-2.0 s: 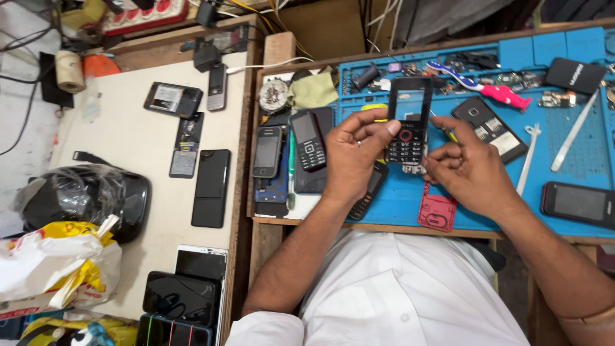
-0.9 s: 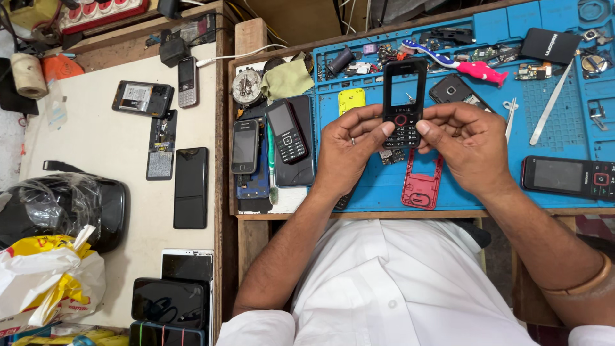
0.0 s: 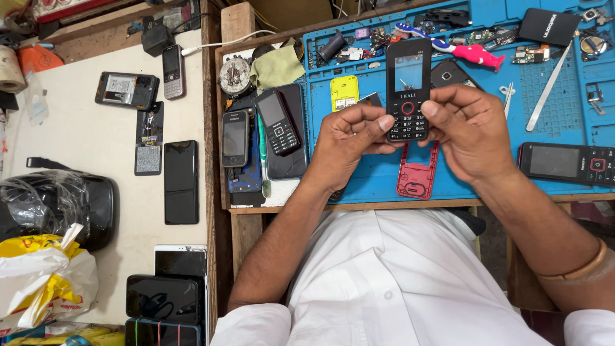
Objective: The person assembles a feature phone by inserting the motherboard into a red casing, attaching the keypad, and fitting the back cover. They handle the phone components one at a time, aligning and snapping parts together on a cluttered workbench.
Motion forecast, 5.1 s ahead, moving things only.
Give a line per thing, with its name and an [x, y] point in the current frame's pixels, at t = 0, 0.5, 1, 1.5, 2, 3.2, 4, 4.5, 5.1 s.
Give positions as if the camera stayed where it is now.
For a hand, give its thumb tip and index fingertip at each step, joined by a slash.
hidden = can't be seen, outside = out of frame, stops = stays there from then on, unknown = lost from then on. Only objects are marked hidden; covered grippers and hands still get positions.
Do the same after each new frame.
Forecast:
black phone front casing: [408, 90] [409, 91] [405, 78] [415, 71] [425, 82] [364, 93] [376, 99] [385, 105] [384, 103]
rubber keypad with grey backing: [407, 120] [409, 122] [401, 110] [409, 104] [417, 109] [368, 119] [400, 110] [383, 131] [383, 130]
left hand: [385, 121]/[393, 117] [388, 127]/[396, 116] [382, 122]/[389, 121] [378, 119]/[383, 103] [393, 130]/[393, 111] [340, 98]/[384, 92] [350, 101]/[390, 96] [360, 106]/[397, 100] [374, 116]/[396, 100]
right hand: [431, 106]/[424, 99] [433, 107]/[427, 104] [423, 114]/[418, 108] [419, 115]/[415, 102] [410, 125]/[412, 105] [390, 144]/[392, 120] [402, 136]/[421, 95] [392, 155]/[400, 112] [393, 150]/[397, 107]

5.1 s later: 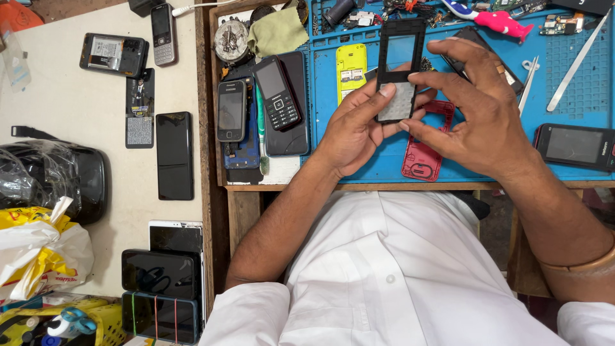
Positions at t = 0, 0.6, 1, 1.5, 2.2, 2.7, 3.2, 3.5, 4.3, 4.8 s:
black phone front casing: [398, 71] [394, 60] [405, 56] [402, 58] [402, 59] [401, 61] [410, 63] [411, 64] [420, 61] [422, 69]
rubber keypad with grey backing: [395, 102] [400, 92] [413, 84] [410, 86] [414, 85] [418, 84] [427, 87] [422, 89] [426, 87] [428, 95]
left hand: [387, 86]/[412, 68] [387, 81]/[413, 73] [393, 97]/[403, 82] [391, 96]/[393, 83] [396, 99]/[397, 91] [396, 91]/[399, 97] [399, 91]/[402, 95] [394, 89]/[397, 88] [401, 101]/[401, 81] [402, 99]/[403, 92]
right hand: [406, 125]/[415, 76] [425, 102]/[421, 86] [440, 92]/[433, 81] [430, 96]/[430, 80] [437, 92]/[430, 79] [435, 97]/[426, 69] [434, 104]/[425, 67] [422, 107]/[424, 63] [433, 91]/[436, 67] [419, 120]/[420, 71]

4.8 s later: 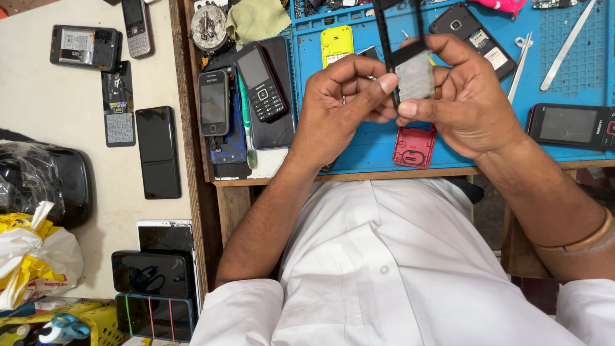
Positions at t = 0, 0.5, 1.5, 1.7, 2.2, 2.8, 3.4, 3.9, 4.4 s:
black phone front casing: [407, 50] [397, 54] [406, 49] [410, 49] [401, 47] [395, 53] [404, 60] [396, 60] [398, 58]
rubber keypad with grey backing: [415, 79] [409, 80] [417, 78] [416, 78] [406, 72] [401, 82] [404, 93] [393, 90] [398, 86]
left hand: [388, 85]/[389, 76] [378, 78]/[386, 81] [388, 95]/[391, 73] [389, 92]/[392, 74] [377, 86]/[385, 63] [371, 77]/[377, 77] [384, 89]/[389, 65] [376, 82]/[382, 64] [379, 83]/[381, 64]
right hand: [407, 106]/[407, 53] [417, 98]/[410, 67] [414, 89]/[418, 75] [412, 89]/[419, 76] [428, 78]/[416, 86] [431, 79]/[411, 94] [423, 79]/[417, 69] [410, 86]/[405, 61] [413, 83]/[409, 59]

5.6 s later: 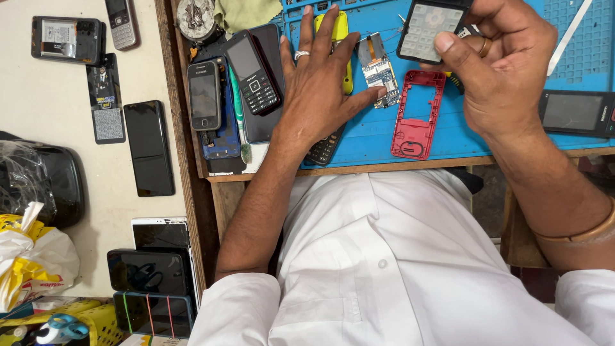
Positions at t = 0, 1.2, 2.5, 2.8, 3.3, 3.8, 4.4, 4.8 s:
black phone front casing: [440, 12] [463, 9] [372, 47] [379, 49] [375, 52] [373, 57] [390, 69] [345, 59]
rubber keypad with grey backing: [430, 33] [457, 18] hidden hidden hidden hidden hidden hidden
blue motherboard with attached screen: [379, 73] [379, 132] [372, 69] [377, 62] [377, 62] [374, 66] [390, 80] [346, 68]
left hand: [383, 97]/[354, 40] [355, 130]/[367, 123] [364, 75]/[352, 43] [371, 74]/[349, 19] [366, 67]/[362, 48] [359, 63]/[358, 55] [378, 89]/[380, 69] [339, 57]/[340, 52]
right hand: [443, 34]/[454, 16] [473, 24]/[485, 7] [400, 94]/[387, 61] [400, 95]/[392, 54] [403, 85]/[397, 48] [399, 89]/[395, 52] [403, 79]/[405, 66] [438, 45]/[436, 37]

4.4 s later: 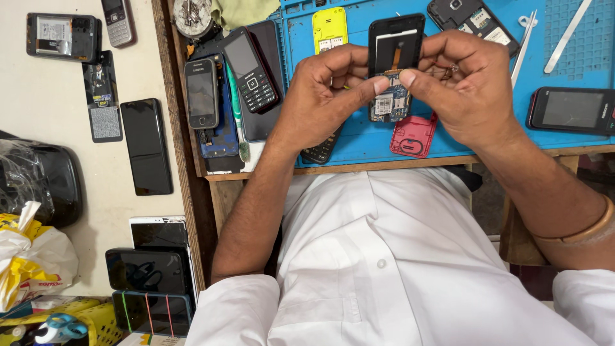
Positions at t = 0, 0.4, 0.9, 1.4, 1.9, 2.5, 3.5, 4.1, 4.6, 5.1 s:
black phone front casing: [394, 65] [348, 55] [338, 52] [369, 84] [377, 106] [383, 96] [366, 71] [381, 82] [403, 83] [409, 84]
blue motherboard with attached screen: [393, 77] [349, 64] [339, 61] [367, 94] [373, 116] [380, 105] [365, 82] [379, 92] [400, 92] [406, 93]
left hand: [381, 85]/[384, 65] [342, 53]/[343, 47] [327, 48]/[334, 11] [363, 85]/[368, 37] [371, 107]/[390, 62] [374, 98]/[386, 50] [363, 77]/[361, 25] [376, 89]/[376, 29] [396, 93]/[386, 29] [399, 90]/[404, 44]
right hand: [406, 75]/[409, 63] [443, 41]/[441, 33] [448, 41]/[444, 28] [423, 61]/[419, 48] [416, 65]/[415, 43] [447, 34]/[434, 29] [432, 74]/[422, 70] [428, 63]/[431, 47] [425, 64]/[436, 49] [438, 43]/[452, 34]

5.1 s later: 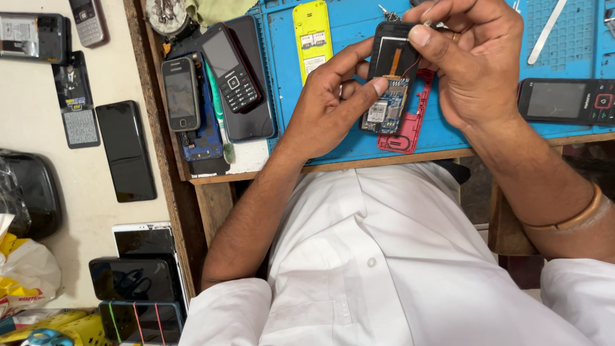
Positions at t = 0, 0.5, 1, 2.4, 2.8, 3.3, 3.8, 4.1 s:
black phone front casing: [391, 77] [389, 83] [382, 92] [386, 80] [388, 79] [390, 77] [389, 74] [396, 78]
blue motherboard with attached screen: [389, 86] [387, 93] [380, 101] [382, 93] [384, 89] [387, 88] [385, 87] hidden
left hand: [381, 84]/[385, 36] [387, 85]/[390, 41] [393, 92]/[389, 61] [373, 78]/[381, 60] [371, 66]/[386, 61] [380, 77]/[386, 77] [379, 78]/[385, 70] [373, 91]/[379, 70]
right hand: [419, 35]/[433, 24] [414, 35]/[431, 27] [407, 39]/[415, 18] [400, 72]/[415, 60] [415, 45]/[420, 45] [412, 48]/[416, 49] [413, 55]/[412, 45] [415, 84]/[426, 47]

